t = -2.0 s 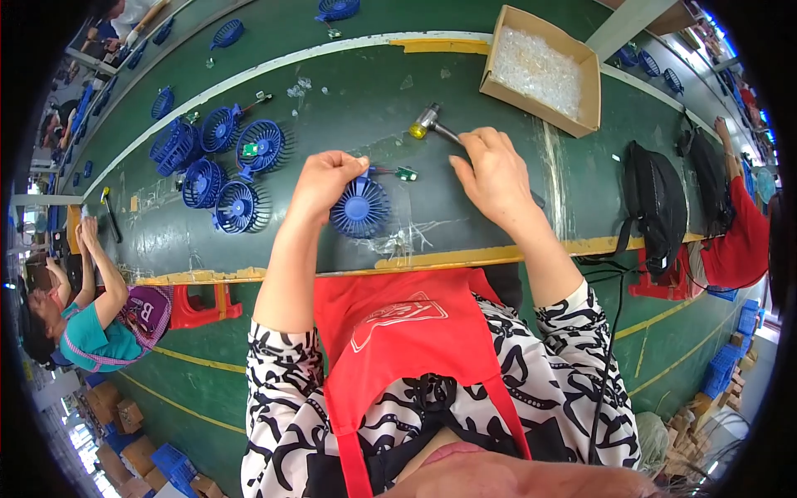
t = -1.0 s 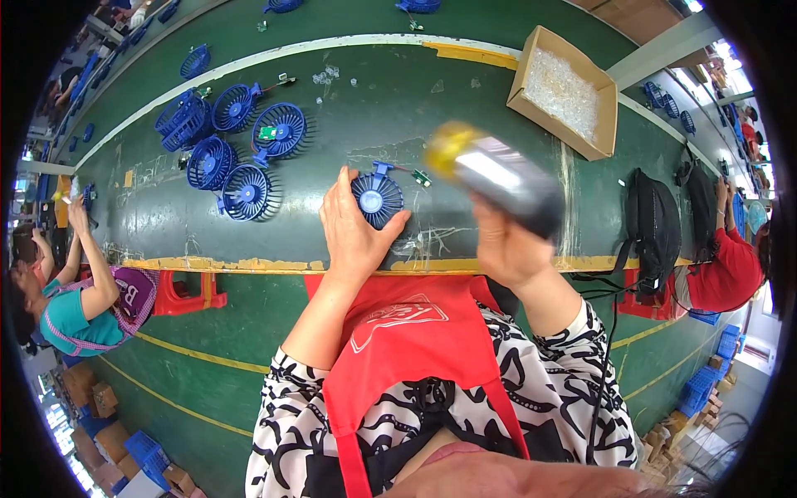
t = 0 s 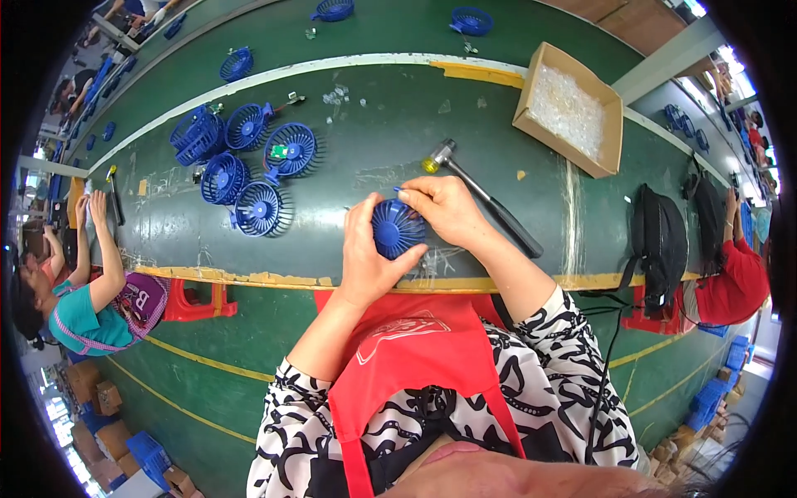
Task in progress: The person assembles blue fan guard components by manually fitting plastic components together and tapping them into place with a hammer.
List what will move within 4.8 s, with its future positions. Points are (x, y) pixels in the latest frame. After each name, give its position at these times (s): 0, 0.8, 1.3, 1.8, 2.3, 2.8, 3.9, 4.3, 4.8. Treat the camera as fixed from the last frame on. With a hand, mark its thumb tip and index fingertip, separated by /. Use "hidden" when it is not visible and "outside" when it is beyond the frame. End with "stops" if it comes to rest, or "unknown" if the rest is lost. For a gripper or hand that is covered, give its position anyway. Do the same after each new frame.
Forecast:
blue fan guard: (396, 228) (410, 223) (424, 215) (430, 223) (436, 217) (410, 154) (526, 44) stops
blue fan guard: (334, 9) (334, 9) (334, 9) (334, 9) (334, 9) (334, 9) outside (438, 134) (369, 237)
left hand: (414, 244)/(373, 193) (342, 100)/(342, 98) (377, 171)/(377, 163) (386, 191)/(387, 179) (398, 189)/(401, 179) (376, 130)/(380, 133) outside (400, 180)/(389, 186) (371, 250)/(367, 221)
right hand: (402, 193)/(401, 192) (409, 197)/(406, 193) (417, 178)/(412, 183) (413, 182)/(404, 186) (416, 179)/(410, 187) (423, 159)/(415, 154) (402, 187)/(398, 183) (417, 181)/(408, 177) (419, 200)/(414, 200)

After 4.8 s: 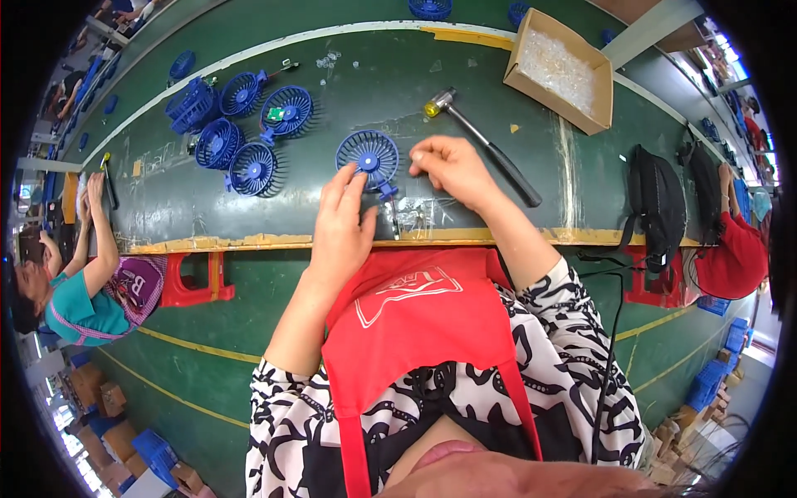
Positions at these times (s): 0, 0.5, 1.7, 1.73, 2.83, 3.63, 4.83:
hammer with yellow tip: (483, 141) (483, 141) (483, 141) (483, 141) (432, 159) (460, 145) (486, 155)
blue fan guard: (367, 159) (359, 162) (408, 229) (407, 230) (391, 176) (390, 183) (409, 182)
left hand: (368, 207)/(364, 176) (383, 194)/(373, 168) (385, 187)/(392, 187) (385, 186)/(392, 188) (411, 201)/(358, 150) (412, 204)/(360, 151) (331, 71)/(333, 66)
right hand: (415, 156)/(410, 157) (398, 203)/(400, 200) (423, 196)/(421, 189) (424, 195)/(423, 189) (454, 178)/(450, 159) (467, 157)/(469, 145) (424, 166)/(421, 165)

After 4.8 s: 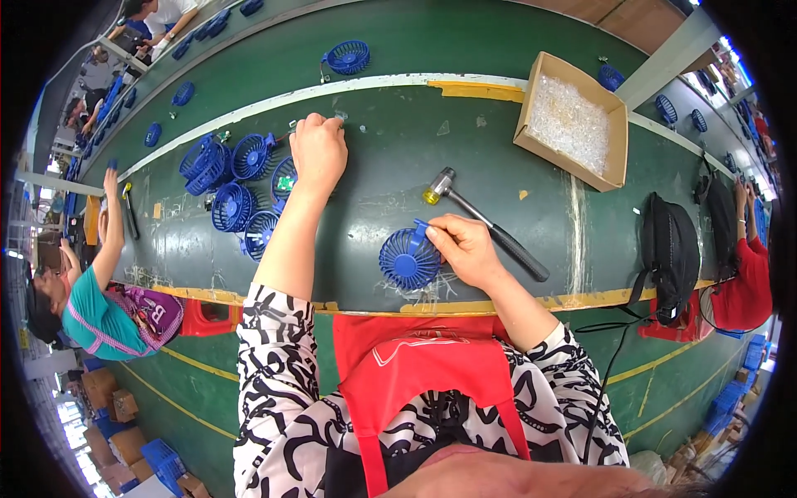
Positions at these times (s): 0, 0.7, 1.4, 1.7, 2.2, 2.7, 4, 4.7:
blue fan guard: (410, 258) (413, 265) (421, 334) (420, 321) (375, 192) (458, 109) stops
blue fan guard: (285, 181) (285, 181) (285, 181) (285, 181) (285, 181) (285, 181) (337, 236) (386, 244)
left hand: (338, 129)/(339, 123) (375, 213)/(378, 203) (387, 260)/(391, 250) (392, 260)/(395, 250) (362, 177)/(357, 194) (393, 125)/(385, 111) (365, 242)/(359, 255) (379, 280)/(375, 268)
right hand: (429, 234)/(426, 231) (427, 227)/(424, 224) (415, 258)/(407, 259) (409, 254)/(407, 255) (415, 201)/(405, 210) (414, 208)/(403, 212) (425, 187)/(414, 188) (425, 237)/(418, 236)

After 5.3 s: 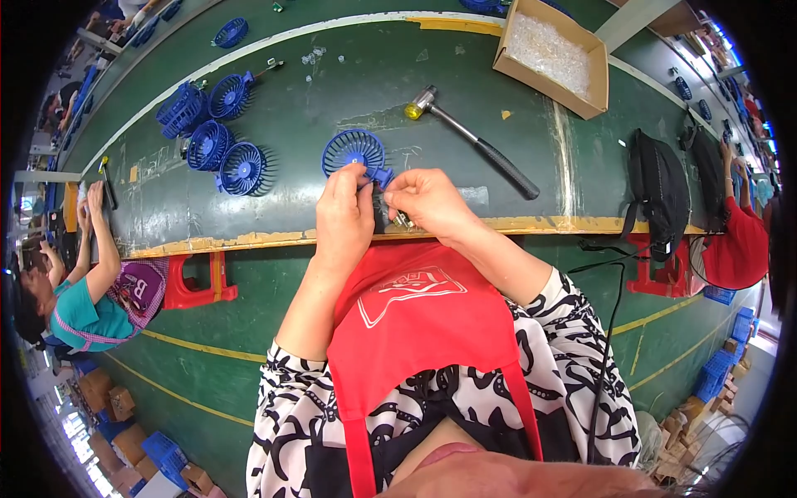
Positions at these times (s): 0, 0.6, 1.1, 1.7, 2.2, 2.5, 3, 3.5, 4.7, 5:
blue fan guard: (354, 157) (361, 148) (364, 142) (363, 140) (365, 139) (365, 133) (389, 175) (381, 234) (346, 163) (343, 171)
blue fan guard: (196, 23) (196, 23) (196, 23) (196, 23) (196, 23) (196, 23) (196, 23) (196, 23) outside (404, 9)
left hand: (367, 187)/(362, 167) (375, 178)/(376, 159) (375, 178)/(374, 154) (377, 180)/(367, 144) (378, 180)/(374, 150) (376, 186)/(383, 162) (388, 185)/(385, 171) (373, 189)/(383, 195) (334, 137)/(340, 143) (351, 180)/(343, 168)
right hand: (386, 196)/(385, 198) (394, 197)/(399, 195) (392, 185)/(391, 187) (391, 181)/(387, 187) (395, 184)/(390, 188) (401, 195)/(397, 189) (405, 192)/(403, 182) (412, 204)/(409, 195) outside (431, 24)/(427, 20)

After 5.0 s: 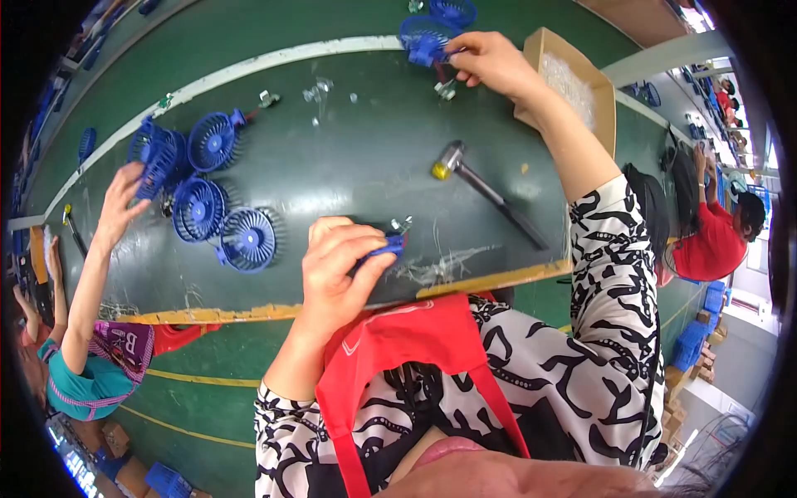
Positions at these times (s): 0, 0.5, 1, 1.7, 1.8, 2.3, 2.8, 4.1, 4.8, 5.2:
hammer with yellow tip: (489, 193) (489, 193) (489, 193) (489, 193) (489, 193) (489, 193) (489, 193) (469, 212) (507, 212) (507, 212)
blue fan guard: (380, 249) (368, 246) (363, 246) (362, 238) (366, 238) (410, 305) (422, 303) (397, 227) (402, 241) (414, 232)
blue fan guard: (427, 39) (411, 91) stops
left hand: (384, 254)/(377, 244) (373, 288)/(372, 287) (369, 285)/(369, 277) (381, 269)/(377, 258) (380, 268)/(379, 255) (401, 281)/(399, 273) (409, 260)/(415, 261) (419, 240)/(363, 201) (427, 259)/(372, 214) (418, 245)/(392, 197)
right hand: (453, 58)/(445, 50) (422, 234)/(415, 220) (410, 262)/(404, 249) (403, 278)/(400, 271) (405, 277)/(400, 269) (426, 285)/(423, 279) (437, 272)/(437, 266) (478, 229)/(480, 208) (424, 212)/(418, 207) (428, 202)/(419, 198)

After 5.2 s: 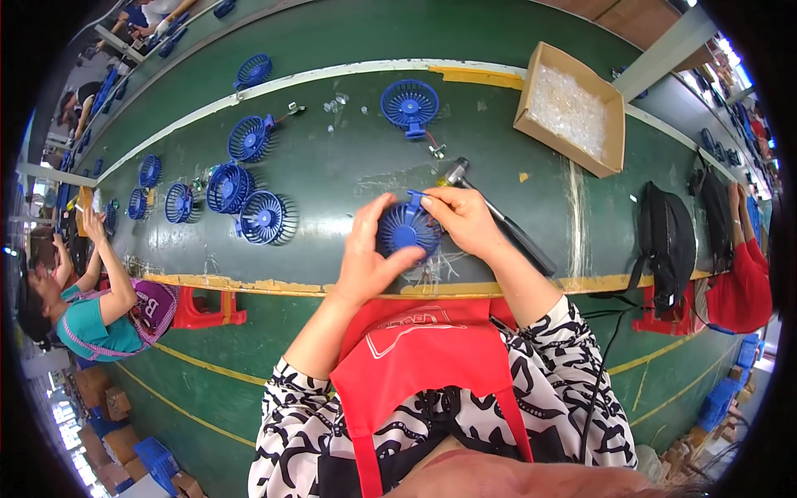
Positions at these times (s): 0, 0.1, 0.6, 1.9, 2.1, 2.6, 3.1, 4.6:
blue fan guard: (408, 232) (410, 232) (409, 235) (425, 249) (426, 249) (345, 187) (456, 26) (456, 26)
blue fan guard: (410, 103) (410, 103) (410, 103) (410, 103) (410, 103) (410, 103) (410, 103) (359, 213)
left hand: (412, 245)/(386, 194) (355, 174)/(350, 164) (335, 114)/(325, 117) (396, 219)/(397, 205) (404, 218)/(406, 206) (325, 161)/(329, 161) (390, 78)/(399, 64) (382, 252)/(372, 223)
right hand: (423, 204)/(418, 202) (425, 205)/(421, 202) (421, 211)/(419, 205) (421, 210)/(413, 217) (424, 211)/(418, 216) (412, 215)/(410, 204) (410, 216)/(406, 206) (404, 232)/(407, 222)

